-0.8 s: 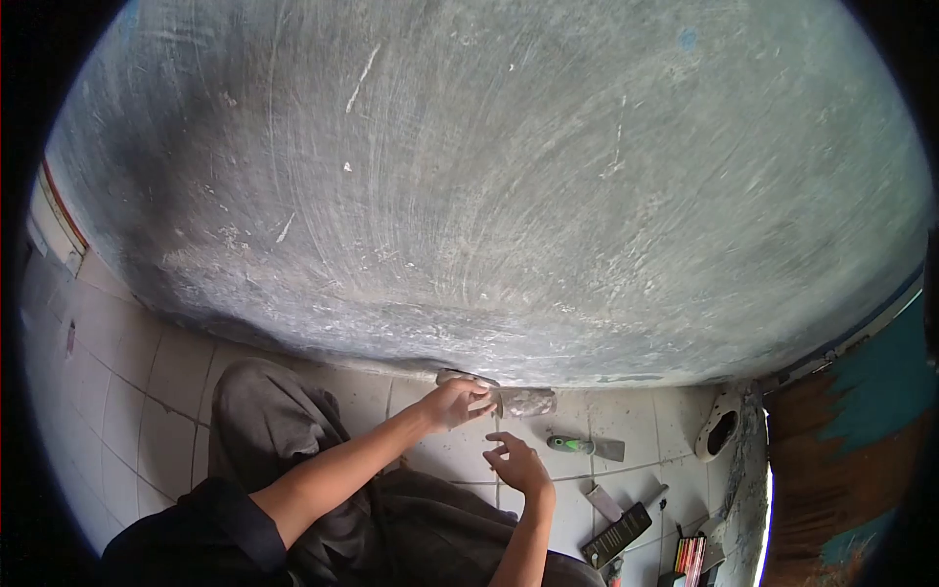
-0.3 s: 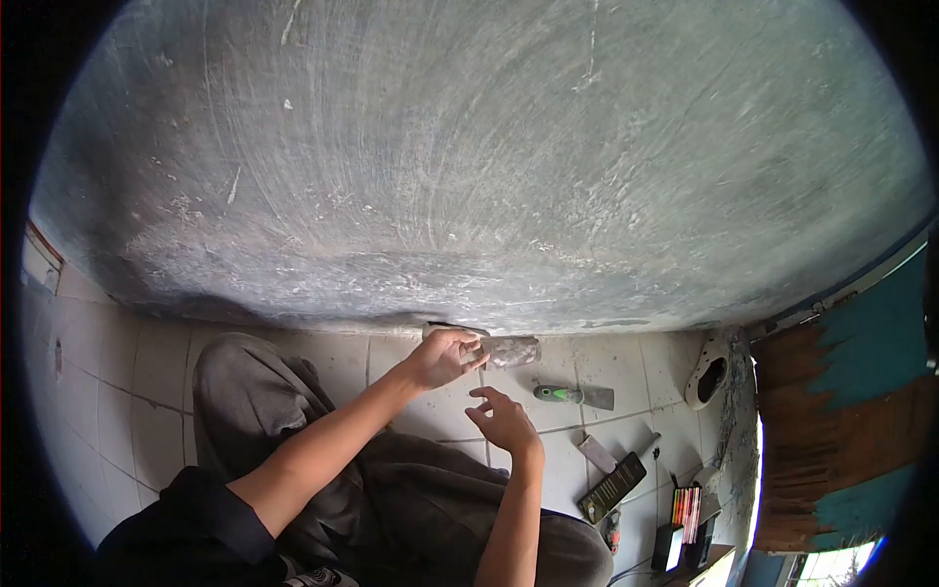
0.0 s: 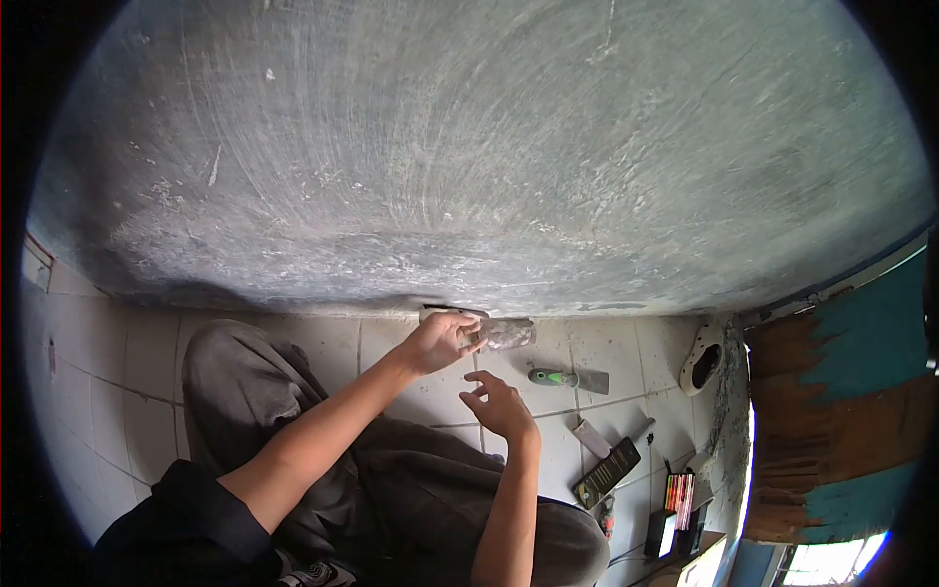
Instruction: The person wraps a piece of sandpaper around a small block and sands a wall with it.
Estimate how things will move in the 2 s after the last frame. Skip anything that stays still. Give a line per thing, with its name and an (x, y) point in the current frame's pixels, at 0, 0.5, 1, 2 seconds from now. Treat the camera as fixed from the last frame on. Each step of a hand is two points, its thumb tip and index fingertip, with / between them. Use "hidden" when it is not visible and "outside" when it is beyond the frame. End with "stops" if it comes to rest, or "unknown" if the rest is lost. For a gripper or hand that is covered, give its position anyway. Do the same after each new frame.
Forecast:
left hand: (473, 323)/(467, 317) (475, 313)/(476, 312) (470, 315)/(465, 317) (459, 307)/(465, 312)

